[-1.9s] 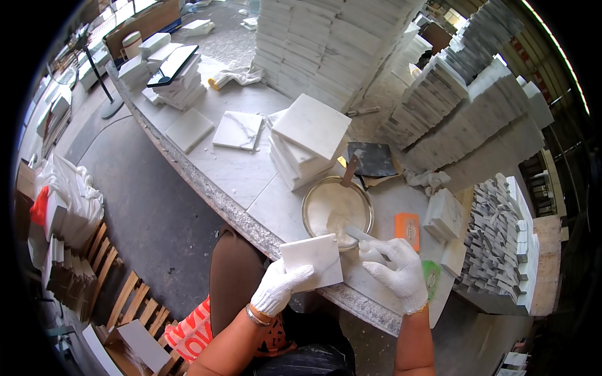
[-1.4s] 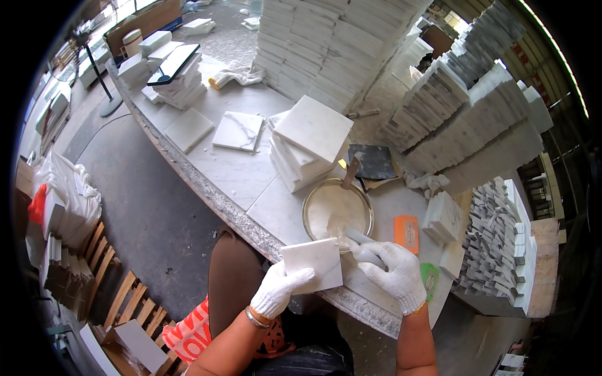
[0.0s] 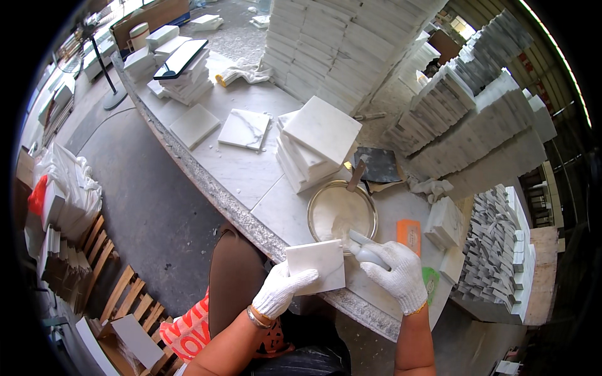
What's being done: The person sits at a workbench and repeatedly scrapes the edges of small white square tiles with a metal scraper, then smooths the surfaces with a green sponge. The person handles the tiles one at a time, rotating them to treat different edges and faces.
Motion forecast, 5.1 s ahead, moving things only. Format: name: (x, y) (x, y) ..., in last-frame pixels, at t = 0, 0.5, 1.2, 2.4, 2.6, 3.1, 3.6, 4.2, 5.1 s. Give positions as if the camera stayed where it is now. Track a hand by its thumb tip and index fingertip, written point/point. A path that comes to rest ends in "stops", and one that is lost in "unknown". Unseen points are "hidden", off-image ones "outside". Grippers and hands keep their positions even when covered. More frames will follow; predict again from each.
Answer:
white square marble tile: (317, 266) (317, 266) (317, 266) (314, 266) (315, 266) (315, 266) (315, 262) (316, 257) (415, 330)
flat metal scraper blade: (361, 238) (361, 238) (361, 238) (361, 238) (364, 240) (360, 238) (360, 241) (381, 260) (425, 340)
small translucent squeeze bottle: (371, 257) (370, 256) (372, 255) (388, 201) stops
right hand: (365, 267)/(369, 249) (365, 268)/(370, 250) (368, 266)/(371, 248) (381, 246)/(390, 229) (369, 245)/(372, 232) (374, 242)/(370, 233) (375, 252)/(375, 240) (388, 277)/(398, 261) (423, 349)/(422, 347)

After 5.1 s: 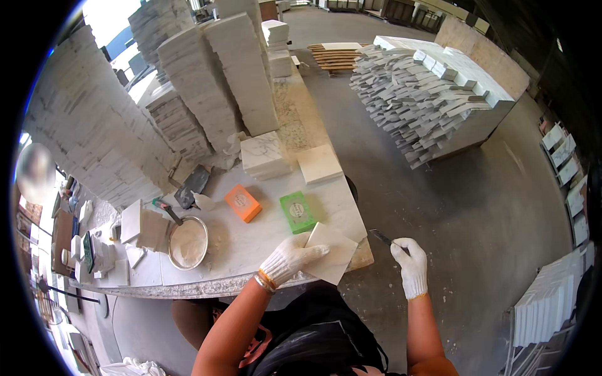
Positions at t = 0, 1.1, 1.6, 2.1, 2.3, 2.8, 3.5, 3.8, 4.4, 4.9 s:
white square marble tile: (328, 253) (348, 229) (348, 229) (348, 229) (349, 229) (348, 229) (353, 227) (356, 233) stops
flat metal scraper blade: (385, 239) (367, 231) (349, 241) (362, 231) (363, 230) (362, 230) (363, 221) (361, 225) (359, 237) (360, 238)
left hand: (329, 247)/(327, 243) (350, 256)/(342, 219) (349, 256)/(341, 219) (349, 256)/(341, 219) (349, 255)/(342, 218) (349, 255)/(342, 219) (361, 246)/(354, 209) (360, 254)/(358, 215) (354, 254)/(357, 214) (354, 255)/(355, 214)
right hand: (394, 246)/(394, 245) (383, 239)/(380, 229) (365, 249)/(360, 239) (378, 239)/(375, 229) (376, 241)/(373, 231) (379, 236)/(376, 227) (375, 229)/(368, 222) (370, 232)/(362, 226) (369, 243)/(359, 236) (369, 244)/(360, 237)

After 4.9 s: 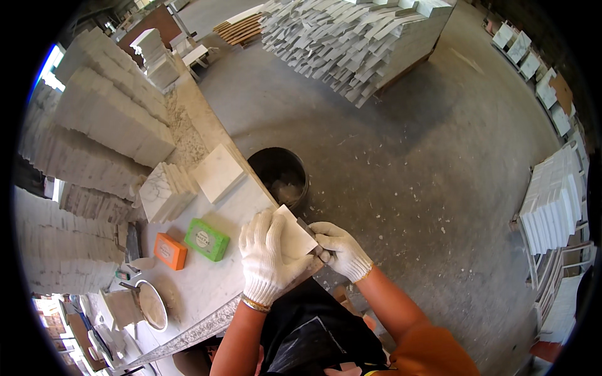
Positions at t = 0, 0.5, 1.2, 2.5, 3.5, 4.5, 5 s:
white square marble tile: (292, 234) (292, 233) (292, 233) (291, 233) (290, 234) (248, 249) (231, 305)
flat metal scraper blade: (308, 230) (309, 230) (311, 224) (321, 236) (311, 231) (288, 246) (264, 256)
left hand: (303, 259)/(282, 214) (303, 258)/(283, 214) (306, 256)/(282, 215) (308, 257)/(283, 214) (305, 255)/(281, 214) (279, 270)/(219, 232) (202, 316)/(231, 271)
right hand: (319, 237)/(307, 230) (320, 235)/(308, 229) (325, 241)/(319, 231) (334, 251)/(330, 238) (323, 248)/(318, 237) (303, 252)/(303, 252) (283, 270)/(277, 253)

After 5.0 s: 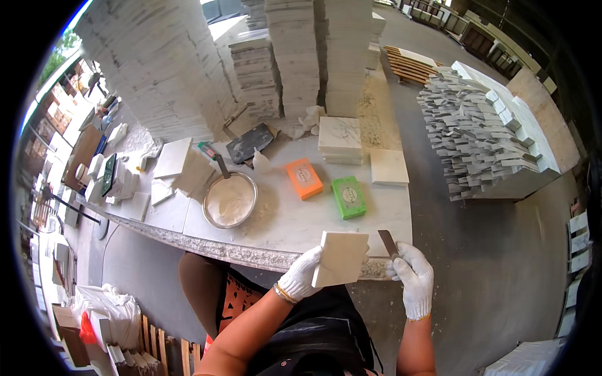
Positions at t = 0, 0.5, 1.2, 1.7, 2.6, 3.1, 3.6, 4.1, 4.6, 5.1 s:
white square marble tile: (340, 258) (324, 287) (304, 287) (283, 284) (336, 265) (325, 262) stops
flat metal scraper blade: (388, 243) (373, 249) (338, 242) (296, 232) (352, 266) (352, 240) (337, 244) (338, 244) (343, 244) (347, 242)
left hand: (320, 248)/(351, 235) (288, 257)/(342, 261) (270, 258)/(319, 260) (257, 266)/(290, 266) (332, 270)/(332, 265) (316, 263)/(312, 261) (312, 260)/(311, 262) (312, 259)/(312, 261) (314, 259)/(313, 261) (317, 258)/(314, 260)
right hand: (397, 261)/(396, 248) (381, 261)/(381, 255) (349, 254)/(347, 251) (312, 242)/(311, 236) (354, 281)/(349, 283) (365, 250)/(362, 241) (357, 248)/(347, 239) (363, 250)/(348, 237) (365, 256)/(352, 241) (363, 252)/(357, 241)

